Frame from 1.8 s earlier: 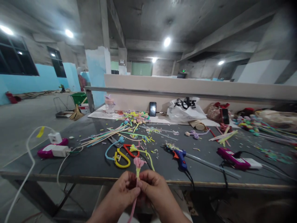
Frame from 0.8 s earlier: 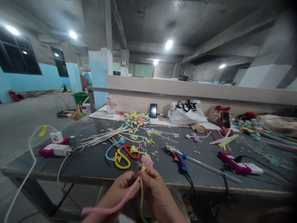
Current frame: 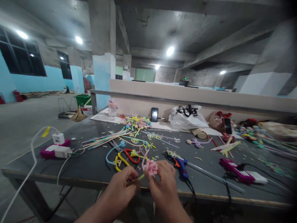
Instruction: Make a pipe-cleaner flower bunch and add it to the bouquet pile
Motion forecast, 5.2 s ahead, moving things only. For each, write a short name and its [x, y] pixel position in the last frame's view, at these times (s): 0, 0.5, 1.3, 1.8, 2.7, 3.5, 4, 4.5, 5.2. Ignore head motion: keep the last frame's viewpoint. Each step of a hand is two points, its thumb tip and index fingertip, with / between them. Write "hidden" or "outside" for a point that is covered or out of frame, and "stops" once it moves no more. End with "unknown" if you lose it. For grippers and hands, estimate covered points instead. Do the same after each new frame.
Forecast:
pink pipe-cleaner flower: [149, 169] [148, 174] [168, 166] [147, 180] [147, 213] [133, 193] [134, 196] [134, 194] [136, 198]
left hand: [141, 181]/[138, 184] [137, 182]/[134, 187] [128, 173]/[123, 160] [136, 178]/[134, 182] [138, 201]/[134, 202] [136, 192]/[133, 197] [134, 195]/[132, 198] [133, 196]/[133, 200] [136, 196]/[132, 199]
right hand: [148, 171]/[147, 171] [147, 183]/[146, 189] [159, 168]/[158, 165] [144, 189]/[144, 179] [142, 208]/[145, 212] [139, 199]/[137, 207] [134, 198]/[137, 210] unknown

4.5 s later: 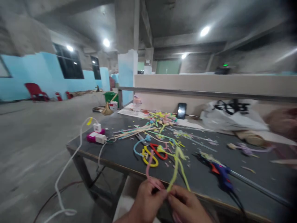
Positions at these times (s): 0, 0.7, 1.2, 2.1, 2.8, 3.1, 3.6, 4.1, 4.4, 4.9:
pink pipe-cleaner flower: [168, 191] [169, 195] [182, 220] [167, 195] [179, 222] outside [163, 201] [174, 219] [173, 221] [174, 218]
left hand: [166, 193]/[167, 196] [170, 193]/[165, 195] [171, 196]/[169, 197] [168, 195]/[164, 202] [170, 197]/[168, 202] [168, 207]/[164, 211] [167, 202]/[159, 206] [166, 197]/[161, 202] [165, 199]/[160, 203] [164, 199]/[162, 200]

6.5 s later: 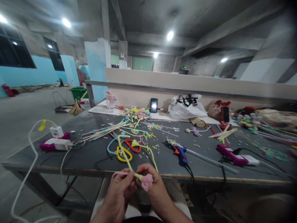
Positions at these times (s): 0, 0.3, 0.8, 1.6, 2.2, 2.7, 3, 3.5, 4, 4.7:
pink pipe-cleaner flower: [145, 181] [145, 161] [163, 159] [156, 167] [153, 175] [153, 168] [154, 173] [155, 165] [157, 169] [178, 163]
yellow pipe-cleaner flower: [135, 144] [135, 144] [135, 144] [135, 144] [135, 144] [135, 144] [135, 144] [135, 144] [135, 144] [144, 149]
left hand: [134, 172]/[131, 175] [138, 175]/[139, 175] [136, 203]/[143, 198] [150, 180]/[151, 182] [156, 187]/[151, 194] [153, 183]/[149, 188] [156, 187]/[151, 192] [151, 183]/[148, 188] [151, 185]/[149, 192] [149, 148]/[145, 150]
right hand: [136, 181]/[139, 174] [140, 169]/[140, 169] [157, 166]/[155, 168] [153, 173]/[154, 169] [153, 180]/[150, 176] [153, 173]/[151, 170] [154, 177]/[151, 176] [152, 178]/[151, 178] [153, 183]/[154, 188] [173, 173]/[177, 180]

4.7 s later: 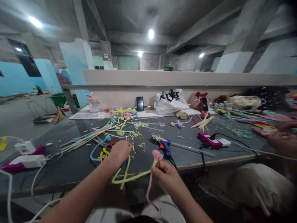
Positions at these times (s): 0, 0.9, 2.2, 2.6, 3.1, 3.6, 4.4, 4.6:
pink pipe-cleaner flower: [156, 157] [144, 156] [139, 157] [154, 149] [146, 152] [139, 158] [139, 163] [138, 160]
yellow pipe-cleaner flower: [129, 149] [141, 167] [141, 168] [155, 158] [147, 162] [142, 168] [140, 171] [138, 169]
left hand: [132, 147]/[129, 149] [128, 169]/[129, 171] [132, 176]/[135, 181] [120, 184]/[133, 167] [118, 177]/[120, 166] [132, 181]/[135, 183] [137, 176]/[136, 186] [135, 177]/[133, 185]
right hand: [151, 168]/[156, 174] [139, 173]/[140, 176] [135, 172]/[137, 173] [149, 160]/[151, 165] [142, 165]/[145, 171] [135, 173]/[138, 174] [136, 181]/[135, 178] [135, 178]/[134, 174]

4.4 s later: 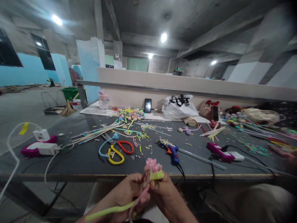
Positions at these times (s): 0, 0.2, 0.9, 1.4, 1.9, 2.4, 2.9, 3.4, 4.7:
pink pipe-cleaner flower: [152, 166] [151, 163] [159, 166] [161, 168] [160, 166] [158, 166] [151, 158] [149, 159] [142, 157]
yellow pipe-cleaner flower: [157, 175] [155, 172] [150, 162] [152, 163] [150, 167] [149, 169] [152, 168] [154, 171] [143, 170]
left hand: [151, 180]/[147, 189] [148, 180]/[145, 188] [142, 173]/[143, 177] [145, 177]/[147, 181] [149, 175]/[145, 184] [147, 179]/[147, 186] [140, 176]/[141, 182] [146, 181]/[143, 187] [143, 173]/[140, 180]
right hand: [150, 184]/[148, 182] [149, 181]/[148, 177] [147, 172]/[147, 171] [148, 170]/[150, 173] [149, 176]/[147, 169] [149, 178]/[146, 173] [144, 172]/[144, 170] [146, 177]/[147, 178] [146, 178]/[146, 178]

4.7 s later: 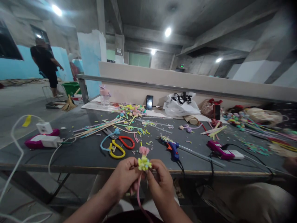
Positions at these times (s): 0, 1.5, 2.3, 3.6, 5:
pink pipe-cleaner flower: [144, 151] [143, 154] [145, 155] [138, 151] [139, 153]
yellow pipe-cleaner flower: [144, 164] [150, 166] [151, 168] [145, 159] [147, 162]
right hand: [147, 171]/[147, 171] [146, 171]/[149, 159] [144, 171]/[147, 169] [144, 171]/[142, 164] [139, 174]/[137, 172]

